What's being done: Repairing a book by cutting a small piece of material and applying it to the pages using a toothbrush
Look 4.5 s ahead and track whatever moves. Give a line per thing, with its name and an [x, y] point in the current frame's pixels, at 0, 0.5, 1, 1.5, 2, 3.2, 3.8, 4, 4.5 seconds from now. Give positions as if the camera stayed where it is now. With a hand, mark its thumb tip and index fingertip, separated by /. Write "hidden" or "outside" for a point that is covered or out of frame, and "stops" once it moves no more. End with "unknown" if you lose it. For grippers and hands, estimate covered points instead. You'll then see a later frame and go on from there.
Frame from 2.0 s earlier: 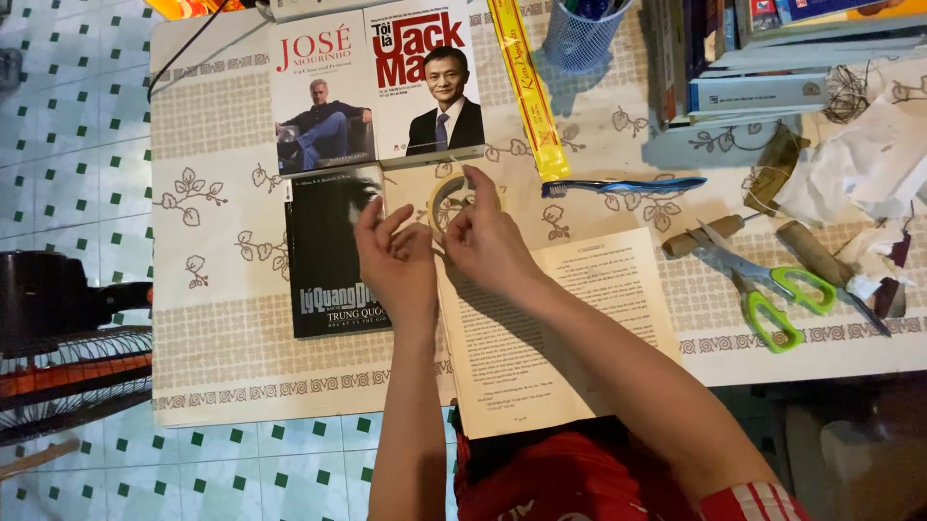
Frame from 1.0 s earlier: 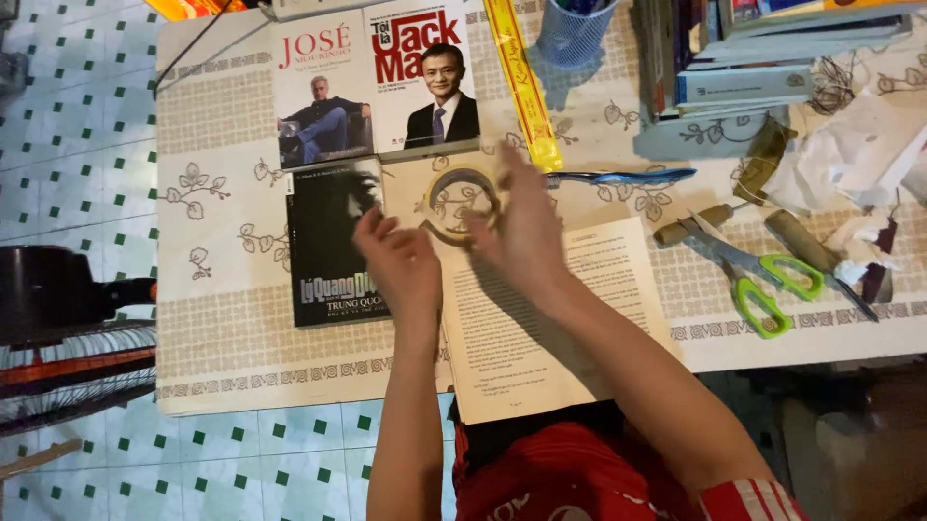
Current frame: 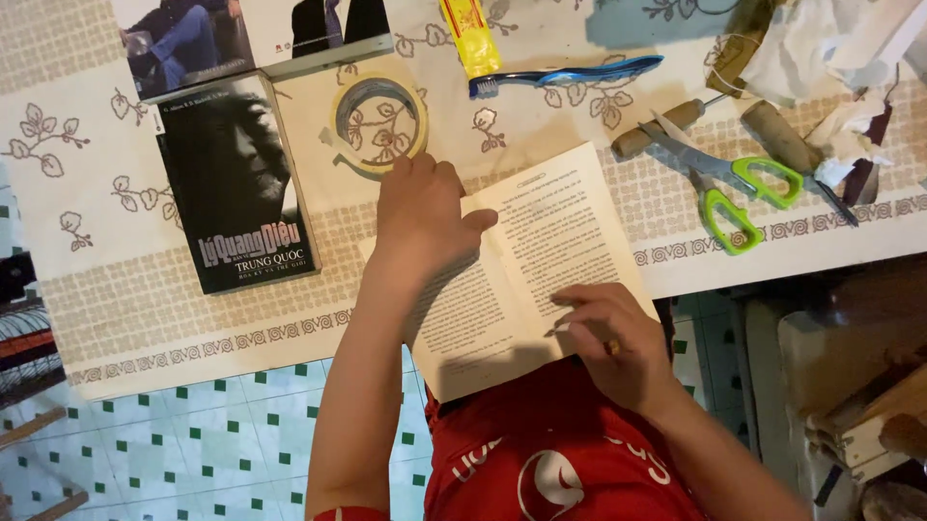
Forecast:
open paperback book: [503, 275] [526, 251] [534, 226] [529, 215] [524, 214] [533, 215] stops
small strip of tape: [558, 330] [544, 388] [547, 247] [540, 224] stops
left hand: [490, 220]/[456, 198] [508, 189]/[481, 182] [509, 158]/[483, 152] [513, 164]/[500, 130] [512, 175]/[511, 124] [510, 219]/[524, 125] [512, 215]/[523, 124] [512, 214]/[524, 124] [520, 213]/[527, 123]
right hand: [569, 319]/[566, 318] [547, 374]/[537, 373] [558, 253]/[553, 263] [554, 227]/[555, 248] [553, 228]/[550, 249] [554, 224]/[558, 252] stops

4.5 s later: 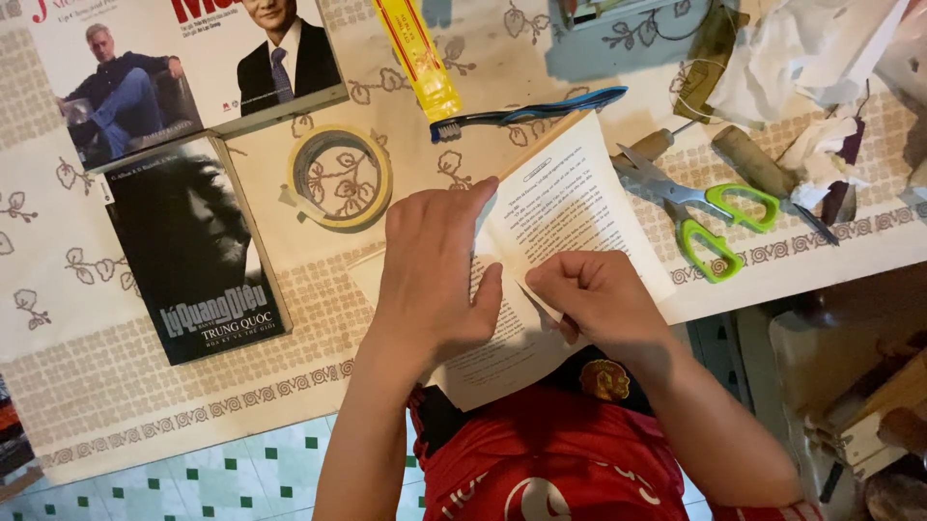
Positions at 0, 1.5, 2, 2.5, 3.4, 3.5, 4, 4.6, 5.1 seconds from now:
left hand: [494, 273]/[492, 184] [515, 268]/[504, 196] [513, 265]/[501, 193] [512, 257]/[500, 191] stops
right hand: [530, 275]/[537, 304] [550, 263]/[547, 297] [545, 322]/[536, 279] [539, 254]/[538, 249] [541, 297]/[542, 289] [539, 298]/[541, 291] [538, 297]/[544, 298] [535, 290]/[548, 287] [535, 291]/[553, 288]

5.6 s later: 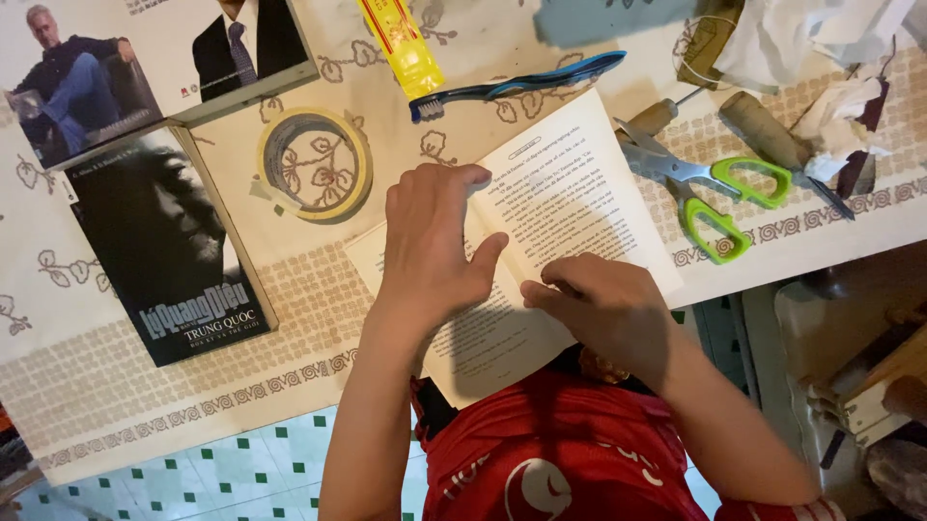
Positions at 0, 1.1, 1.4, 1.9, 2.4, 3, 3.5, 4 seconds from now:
open paperback book: [508, 258] [511, 261] [511, 264] [515, 266] [515, 265] [519, 286] [523, 302] [521, 273]
blue and white toothbrush: [517, 85] [517, 85] [517, 85] [517, 85] [517, 85] [517, 85] [494, 101] [585, 225]
left hand: [502, 244]/[486, 175] [503, 246]/[491, 178] [505, 247]/[489, 179] [505, 249]/[492, 182] [524, 272]/[494, 176] [503, 239]/[491, 187] [464, 237]/[479, 201] [504, 290]/[490, 211]
right hand: [528, 286]/[546, 281] [528, 295]/[544, 287] [534, 305]/[537, 295] [553, 336]/[546, 316] [548, 334]/[538, 308] [697, 183]/[700, 155] [558, 86]/[549, 78] [685, 218]/[621, 203]

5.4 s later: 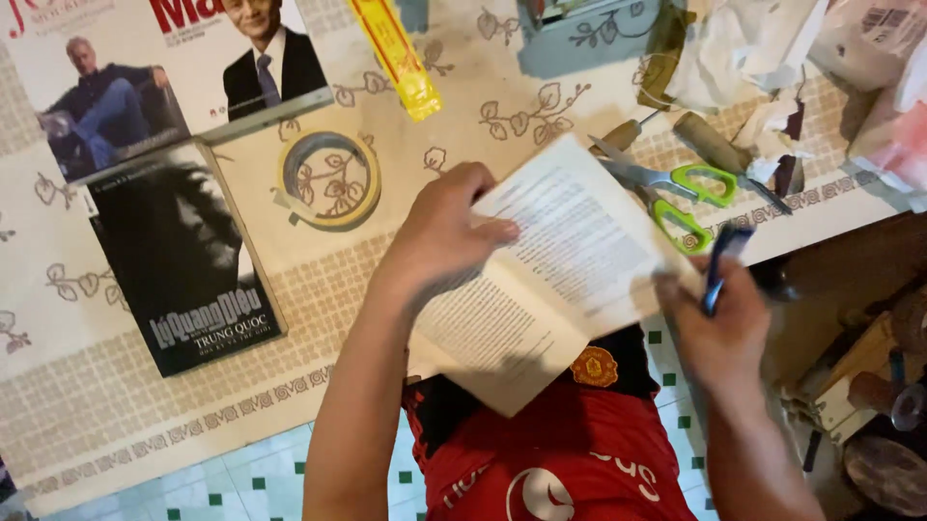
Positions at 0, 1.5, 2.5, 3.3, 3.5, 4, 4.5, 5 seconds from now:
open paperback book: [536, 282] [470, 240] [466, 232] [467, 231] [459, 239] [456, 236] [431, 251] [428, 253]
blue and white toothbrush: [721, 265] [513, 328] [575, 280] [506, 325] [550, 290] [531, 321] [502, 331] [624, 225]
small strip of tape: hidden [489, 260] [489, 260] [491, 261] [486, 262] [473, 264] [444, 279] [442, 276]
left hand: [516, 229]/[493, 209] [392, 278]/[357, 253] [390, 287]/[347, 253] [392, 290]/[357, 264] [390, 291]/[358, 266] [367, 281]/[353, 238] [355, 287]/[337, 239] [349, 284]/[319, 254]
right hand: [658, 280]/[684, 268] [533, 348]/[527, 324] [594, 310]/[594, 283] [538, 344]/[527, 320] [567, 314]/[559, 298] [547, 344]/[543, 321] [524, 354]/[520, 330] [625, 257]/[628, 240]

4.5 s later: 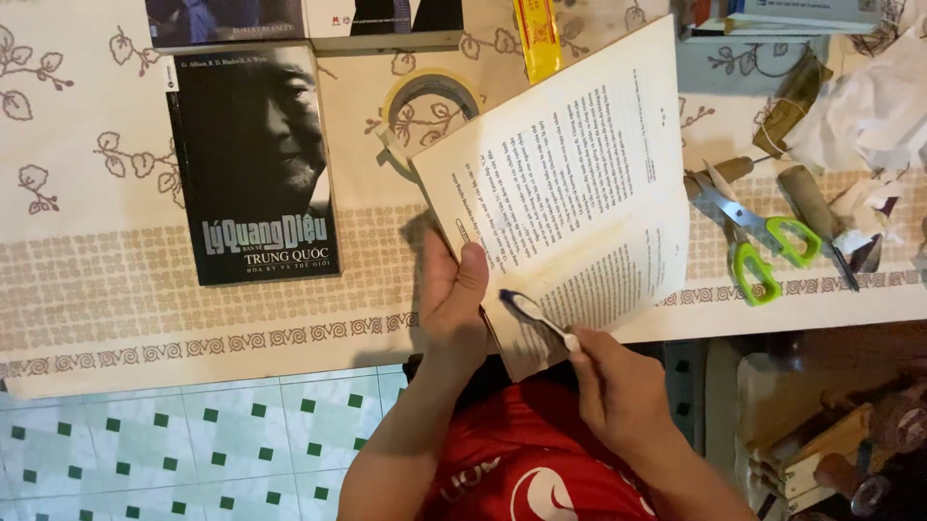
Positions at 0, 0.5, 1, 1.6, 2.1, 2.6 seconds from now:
open paperback book: [558, 232] [546, 233] [530, 253] [546, 270] [548, 241] [529, 247]
blue and white toothbrush: [556, 330] [710, 258] [686, 246] stops
wooden-handled awl: [724, 172] [724, 172] [724, 172] [724, 172] [724, 172] [759, 132]
left hand: [471, 248]/[454, 193] [464, 243]/[422, 203] [427, 269]/[409, 220] [431, 279]/[439, 248] [426, 248]/[441, 212] [413, 261]/[418, 221]
right hand: [583, 358]/[581, 333] [713, 290]/[718, 273] [702, 272]/[713, 269] [570, 374]/[564, 362] [760, 252]/[758, 215] [822, 164]/[817, 147]

